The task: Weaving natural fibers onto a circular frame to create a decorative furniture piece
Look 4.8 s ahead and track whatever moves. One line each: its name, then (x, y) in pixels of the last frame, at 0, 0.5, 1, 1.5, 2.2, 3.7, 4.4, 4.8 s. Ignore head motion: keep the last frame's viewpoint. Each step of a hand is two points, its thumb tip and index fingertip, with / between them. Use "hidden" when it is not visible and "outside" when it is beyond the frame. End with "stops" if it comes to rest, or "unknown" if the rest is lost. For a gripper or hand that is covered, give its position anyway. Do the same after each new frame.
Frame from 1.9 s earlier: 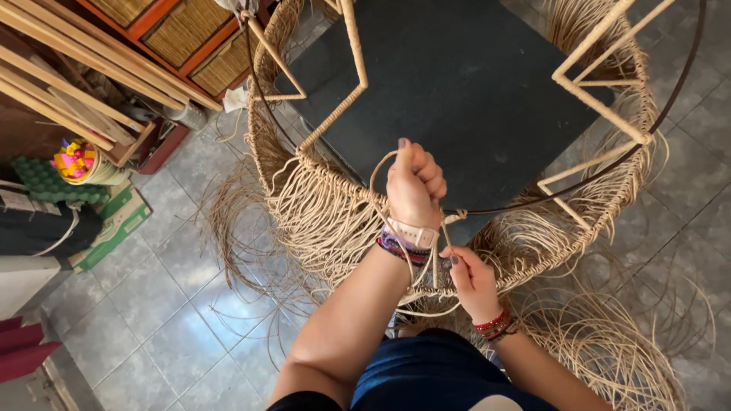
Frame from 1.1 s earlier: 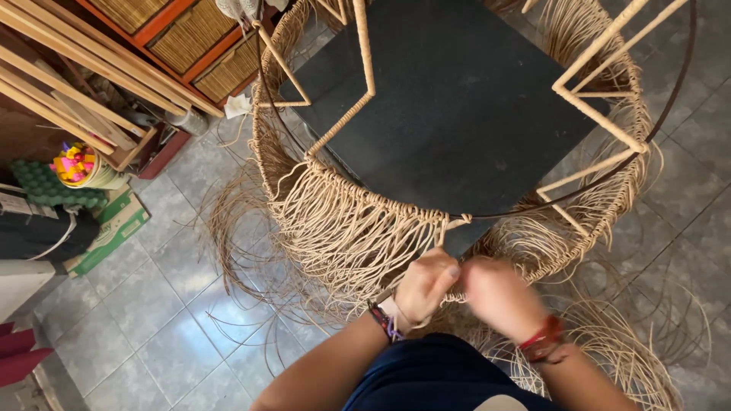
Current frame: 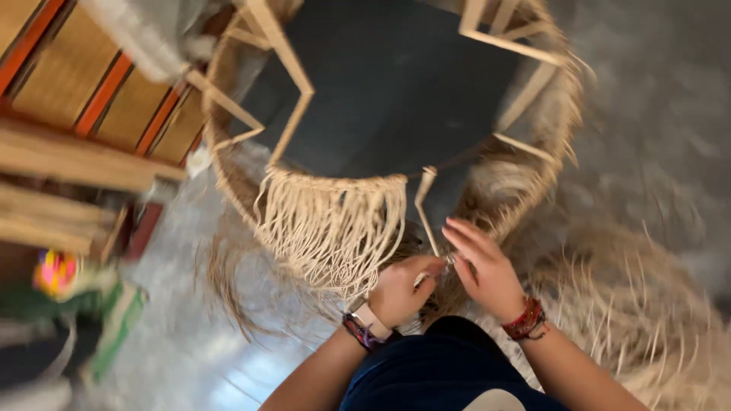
left hand: (434, 278)/(445, 261) outside outside outside outside outside outside outside
right hand: (456, 255)/(443, 230) outside outside outside outside outside outside outside

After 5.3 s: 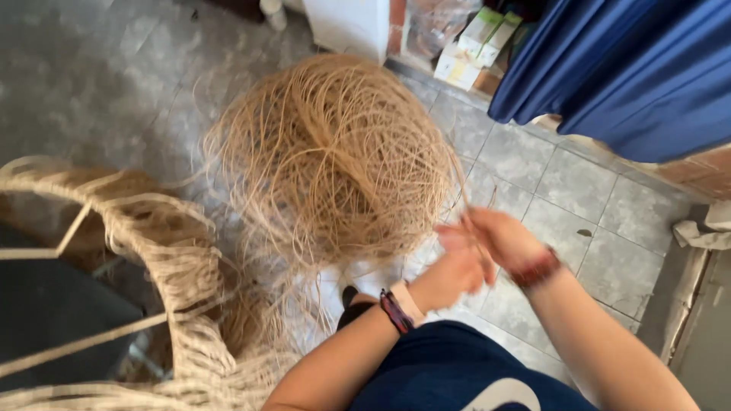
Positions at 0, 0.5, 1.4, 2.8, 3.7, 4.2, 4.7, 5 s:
tan fiber strand: (465, 200) (461, 207) (462, 230) (499, 222) (437, 235) (431, 243) (460, 285) (395, 244)
left hand: (492, 270)/(484, 284) (454, 234)/(462, 249) (413, 181)/(425, 182) (392, 181)/(420, 191) (402, 220)/(414, 214) (423, 238)/(432, 220) (447, 269)/(457, 228) (283, 298)/(282, 301)
right hand: (462, 217)/(459, 228) (473, 228)/(471, 246) (499, 243)/(497, 258) (508, 240)/(506, 257) (466, 249)/(448, 262) (455, 255)/(432, 260) (452, 269)/(451, 267) (526, 205)/(532, 220)

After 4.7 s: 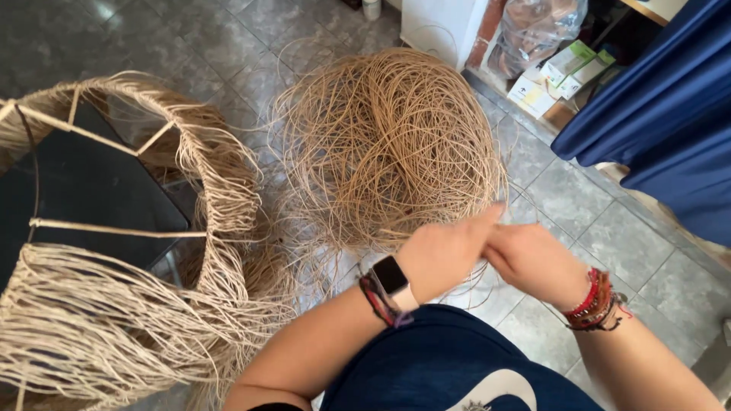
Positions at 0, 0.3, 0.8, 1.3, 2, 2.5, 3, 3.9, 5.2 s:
tan fiber strand: (484, 263) (435, 208) (349, 236) (233, 276) (139, 341) (99, 314) (104, 256) (93, 244) (66, 229)
left hand: (478, 240)/(499, 205) (323, 225)/(320, 229) (277, 304)/(283, 293) (170, 366)/(177, 355) (149, 360)/(112, 326) (111, 306)/(97, 302) (116, 247)/(81, 251) (87, 312)/(87, 303) (84, 231)/(83, 224)
right hand: (480, 249)/(479, 250) (572, 207)/(573, 224) (426, 204)/(431, 206) (298, 232)/(302, 228) (151, 332)/(162, 327) (118, 297)/(127, 302) (114, 246)/(119, 255) (101, 194)/(106, 204) (114, 223)/(104, 226)

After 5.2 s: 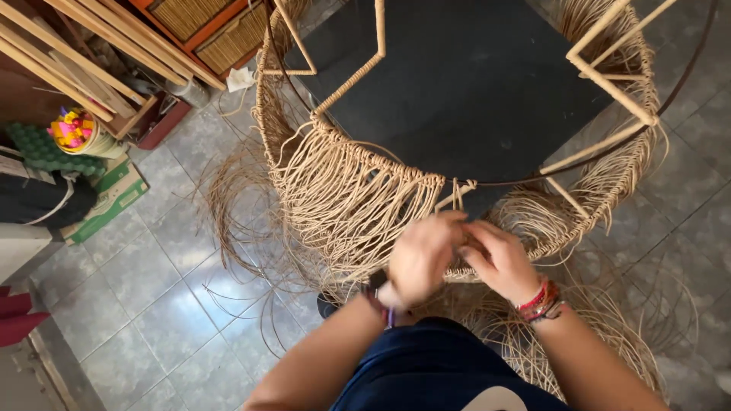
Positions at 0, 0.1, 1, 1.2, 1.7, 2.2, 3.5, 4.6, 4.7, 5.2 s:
tan fiber strand: (456, 200) (462, 201) (447, 216) (444, 221) (451, 218) (451, 218) (444, 214) (433, 214) (431, 209) (437, 219)
left hand: (452, 240)/(462, 240) (461, 207)/(462, 204) (436, 264)/(437, 274) (434, 263)/(439, 263) (459, 246)/(466, 237) (440, 317)/(433, 329) (444, 226)/(457, 231) (386, 282)/(371, 283) (393, 289)/(373, 287) (436, 236)/(434, 221)
right hand: (459, 247)/(456, 230) (463, 231)/(463, 227) (453, 226)/(454, 223) (451, 225)/(451, 225) (457, 217)/(456, 223) (456, 223)/(451, 215) (446, 224)/(439, 218) (442, 224)/(437, 214) (439, 217)/(434, 207) (442, 223)/(432, 221)

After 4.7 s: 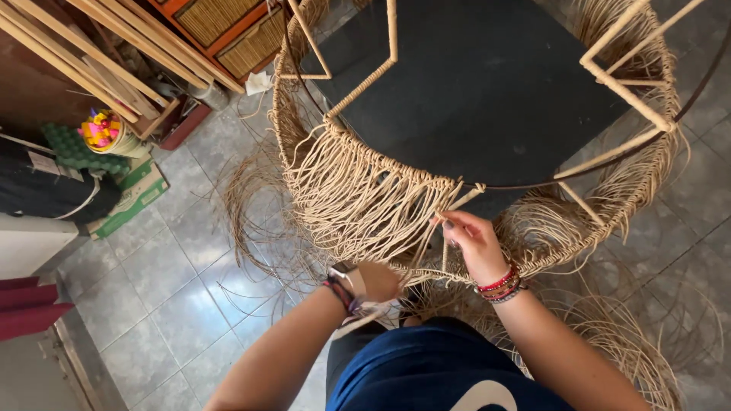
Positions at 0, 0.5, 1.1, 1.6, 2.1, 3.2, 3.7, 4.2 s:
tan fiber strand: (439, 218) (443, 228) (457, 203) (457, 200) (458, 207) hidden hidden hidden
left hand: (399, 296)/(380, 294) (442, 244)/(439, 230) (446, 156)/(452, 154) (444, 141)/(446, 141) (433, 150)/(439, 149) (413, 353)/(428, 357) outside outside
right hand: (444, 226)/(440, 216) (447, 232)/(438, 229) (465, 234)/(456, 231) (466, 246)/(460, 244) (470, 252)/(462, 246) (433, 397)/(442, 377) outside outside

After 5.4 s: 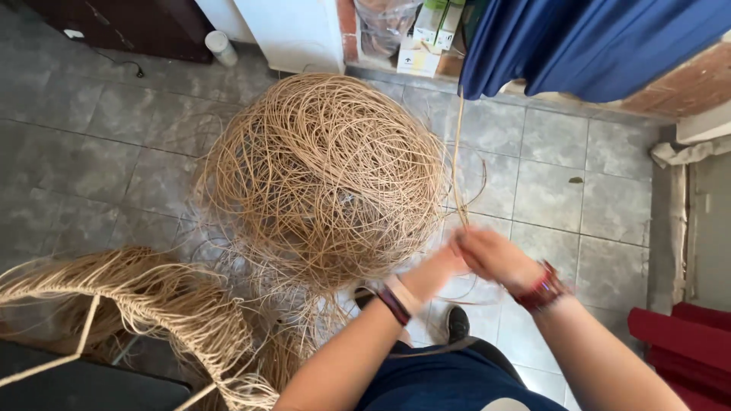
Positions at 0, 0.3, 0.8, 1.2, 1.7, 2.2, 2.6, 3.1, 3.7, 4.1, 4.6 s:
tan fiber strand: (459, 200) (505, 299) (552, 317) (591, 328) (567, 266) (576, 305) (562, 265) (561, 261) (563, 266) (539, 282) (570, 291)
left hand: (477, 249)/(485, 229) (473, 216)/(476, 247) (501, 261)/(513, 254) (589, 354)/(593, 365) (554, 286)/(568, 300) (574, 264)/(578, 246) (567, 280)/(584, 294) (538, 300)/(529, 284) (578, 287)/(598, 290) (506, 259)/(534, 265) (540, 312)/(545, 300)
right hand: (463, 236)/(454, 247) (527, 318)/(531, 337) (573, 329)/(577, 339) (584, 283)/(555, 280) (609, 344)/(561, 316) (560, 323)/(573, 340) (608, 319)/(554, 269) (575, 274)/(561, 285) (574, 296)/(563, 297) (585, 300)/(577, 316) (615, 293)/(615, 297)

